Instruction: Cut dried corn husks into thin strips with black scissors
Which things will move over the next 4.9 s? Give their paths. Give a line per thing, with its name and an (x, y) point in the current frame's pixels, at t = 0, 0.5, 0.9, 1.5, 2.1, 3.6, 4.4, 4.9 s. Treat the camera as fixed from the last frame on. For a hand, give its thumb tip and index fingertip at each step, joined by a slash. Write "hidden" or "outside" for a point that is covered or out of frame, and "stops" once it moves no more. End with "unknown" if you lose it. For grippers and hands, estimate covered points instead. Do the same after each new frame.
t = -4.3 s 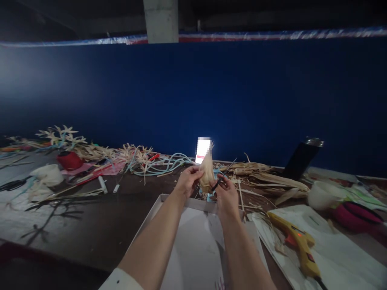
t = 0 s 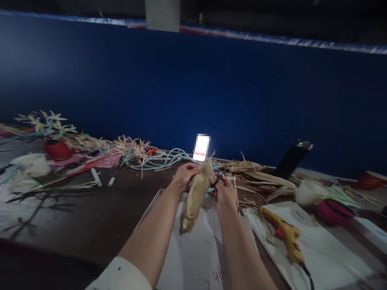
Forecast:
dried corn husk: (198, 193) (197, 184) (213, 175) (212, 176) (215, 177) (206, 183) (215, 177) (212, 177)
black scissors: (218, 180) (210, 179) (225, 180) (224, 180) (228, 180) (214, 181) (222, 179) (222, 178)
left hand: (202, 168)/(198, 168) (194, 160)/(191, 162) (208, 179)/(203, 176) (208, 175)/(203, 174) (211, 175)/(210, 172) (203, 167)/(200, 166) (210, 176)/(209, 176) (208, 177)/(203, 178)
right hand: (212, 176)/(217, 173) (203, 181)/(207, 176) (220, 176)/(226, 172) (220, 175)/(225, 172) (224, 175)/(228, 176) (209, 180)/(213, 174) (217, 176)/(223, 172) (218, 177)/(224, 172)

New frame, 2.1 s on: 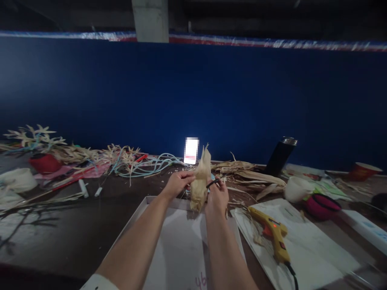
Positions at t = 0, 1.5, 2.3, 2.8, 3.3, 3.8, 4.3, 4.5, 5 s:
dried corn husk: (201, 180) (192, 186) (201, 180) (199, 180) (201, 179) (199, 180) (221, 173) (221, 177) (215, 174)
black scissors: (215, 182) (200, 183) (209, 181) (209, 180) (211, 181) (207, 180) (226, 182) (232, 184) (225, 182)
left hand: (196, 178)/(197, 174) (189, 171)/(187, 169) (196, 179)/(196, 179) (195, 180)/(190, 181) (195, 183)/(192, 182) (192, 183)/(192, 182) (183, 178)/(183, 179) (182, 177)/(182, 178) (181, 170)/(180, 170)
right hand: (210, 177)/(216, 177) (195, 183)/(200, 177) (203, 179)/(210, 174) (205, 179)/(211, 174) (207, 178)/(213, 175) (202, 179)/(210, 174) (221, 176)/(230, 176) (230, 175)/(230, 174) (220, 174)/(222, 171)

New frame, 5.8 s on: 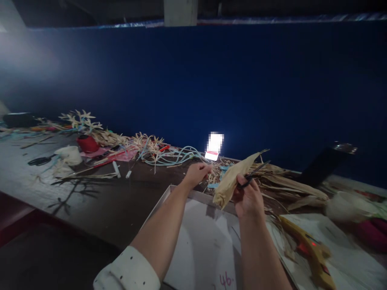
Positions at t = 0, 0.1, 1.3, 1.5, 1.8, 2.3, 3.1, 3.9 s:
dried corn husk: (235, 176) (237, 176) (250, 166) (247, 158) (222, 158) (219, 157) (182, 157) (192, 162)
black scissors: (247, 182) (244, 182) (246, 181) (247, 181) (252, 182) (236, 180) (215, 185) (214, 184)
left hand: (211, 166)/(209, 173) (221, 172)/(219, 175) (233, 191)/(229, 177) (233, 188)/(230, 183) (223, 177)/(222, 174) (222, 173)/(222, 170) (199, 154)/(199, 155) (209, 159)/(211, 166)
right hand: (239, 176)/(243, 173) (238, 176)/(244, 172) (240, 174)/(248, 172) (239, 174)/(247, 171) (245, 175)/(255, 172) (228, 177)/(233, 172) (207, 186)/(210, 179) (208, 183)/(208, 176)

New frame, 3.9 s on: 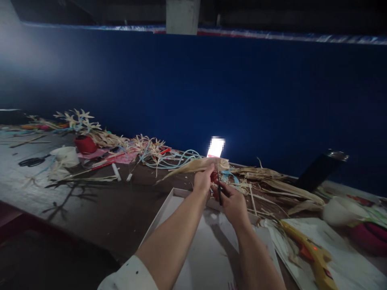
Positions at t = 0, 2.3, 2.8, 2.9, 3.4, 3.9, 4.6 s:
dried corn husk: (197, 166) hidden (208, 168) (210, 169) (221, 171) (223, 169) (229, 174)
black scissors: (220, 188) (225, 185) (240, 182) (248, 184) (249, 184) (242, 185) (247, 182)
right hand: (214, 188)/(213, 180) (219, 185)/(215, 181) (233, 180)/(233, 176) (236, 180)/(242, 175) (237, 181)/(240, 176) (233, 182)/(236, 178) (238, 180)/(241, 177)

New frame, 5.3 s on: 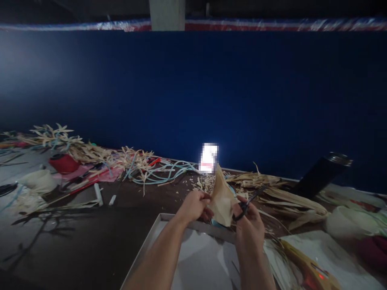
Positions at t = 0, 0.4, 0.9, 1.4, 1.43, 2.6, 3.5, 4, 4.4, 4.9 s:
dried corn husk: (221, 198) (227, 199) (230, 199) (225, 195) (224, 195) (226, 193) (212, 186) (220, 197) (218, 200) (225, 208)
black scissors: (246, 206) (254, 209) (256, 209) (238, 208) (237, 209) (239, 204) (227, 202) (238, 203) (237, 204) (242, 204)
left hand: (211, 201)/(214, 201) (221, 206)/(215, 205) (216, 201)/(219, 204) (213, 197)/(214, 200) (213, 197)/(215, 200) (212, 195)/(214, 202) (216, 195)/(211, 199) (217, 194)/(214, 204) (212, 190)/(214, 199) (219, 197)/(216, 209)
right hand: (234, 200)/(239, 196) (239, 202)/(248, 197) (242, 203)/(249, 201) (227, 202)/(237, 196) (227, 203)/(237, 197) (228, 202)/(234, 198) (215, 205)/(221, 199) (226, 201)/(231, 196) (227, 200)/(229, 199) (231, 201)/(237, 196)

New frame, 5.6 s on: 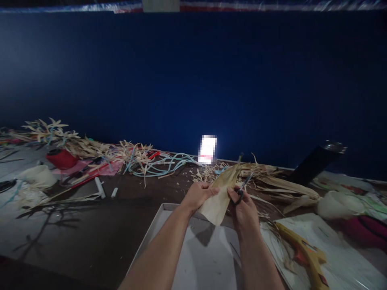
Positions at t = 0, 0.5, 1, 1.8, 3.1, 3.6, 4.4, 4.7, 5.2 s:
dried corn husk: (221, 194) (215, 194) (201, 173) (204, 182) (199, 174) (181, 167) (182, 165) (179, 162) (179, 157)
black scissors: (241, 193) (236, 192) (218, 197) (232, 190) (232, 190) (211, 197) (212, 197) (210, 197) (209, 199)
left hand: (219, 189)/(218, 193) (213, 188)/(211, 192) (200, 174)/(200, 177) (205, 175)/(205, 176) (214, 183)/(213, 184) (199, 170)/(198, 172) (199, 171)/(198, 172) (196, 168)/(195, 169) (193, 167)/(193, 170)
right hand: (230, 189)/(233, 186) (227, 190)/(228, 187) (209, 199)/(214, 189) (222, 192)/(224, 185) (222, 189)/(226, 185) (206, 202)/(204, 193) (205, 203)/(204, 194) (204, 204)/(203, 195) (204, 207)/(202, 197)

